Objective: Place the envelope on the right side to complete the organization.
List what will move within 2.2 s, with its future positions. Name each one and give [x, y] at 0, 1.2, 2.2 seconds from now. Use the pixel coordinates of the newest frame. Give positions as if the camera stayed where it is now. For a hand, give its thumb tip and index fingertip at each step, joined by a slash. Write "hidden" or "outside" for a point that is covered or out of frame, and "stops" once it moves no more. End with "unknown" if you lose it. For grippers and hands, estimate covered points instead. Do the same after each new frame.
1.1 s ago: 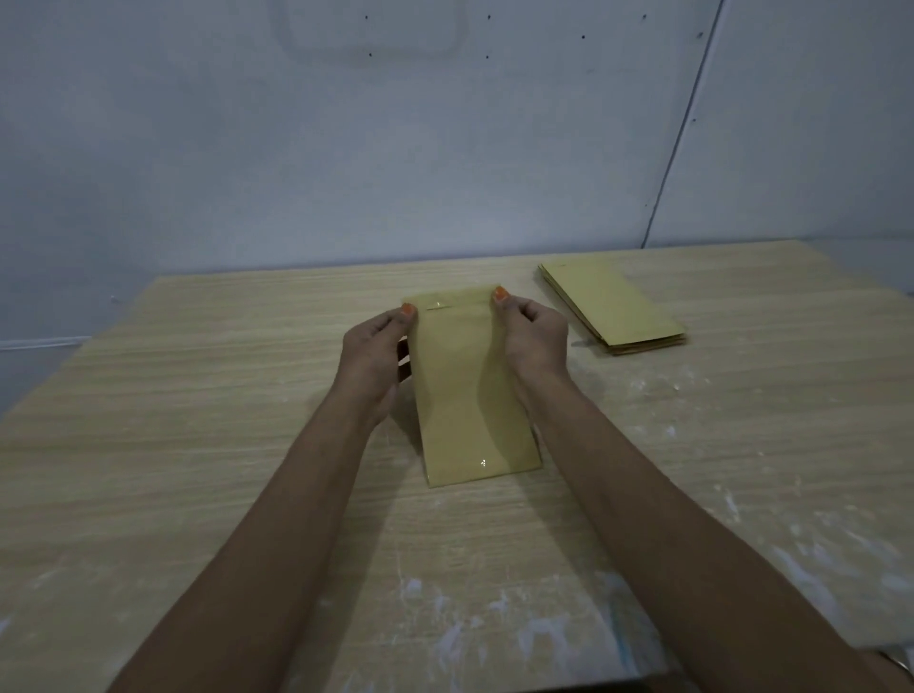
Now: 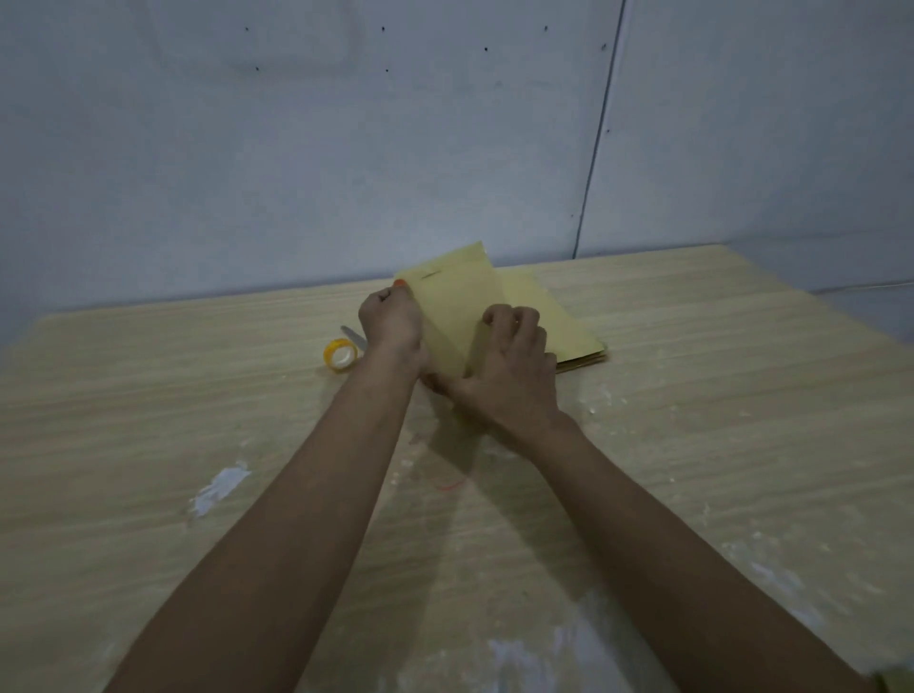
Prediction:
brown paper envelope: [466, 326] [499, 330] [486, 338]
left hand: [404, 286]/[409, 295] [423, 370]/[428, 363] [331, 371]/[319, 338]
right hand: [424, 371]/[490, 320] [463, 346]/[517, 298] [425, 340]/[456, 304]

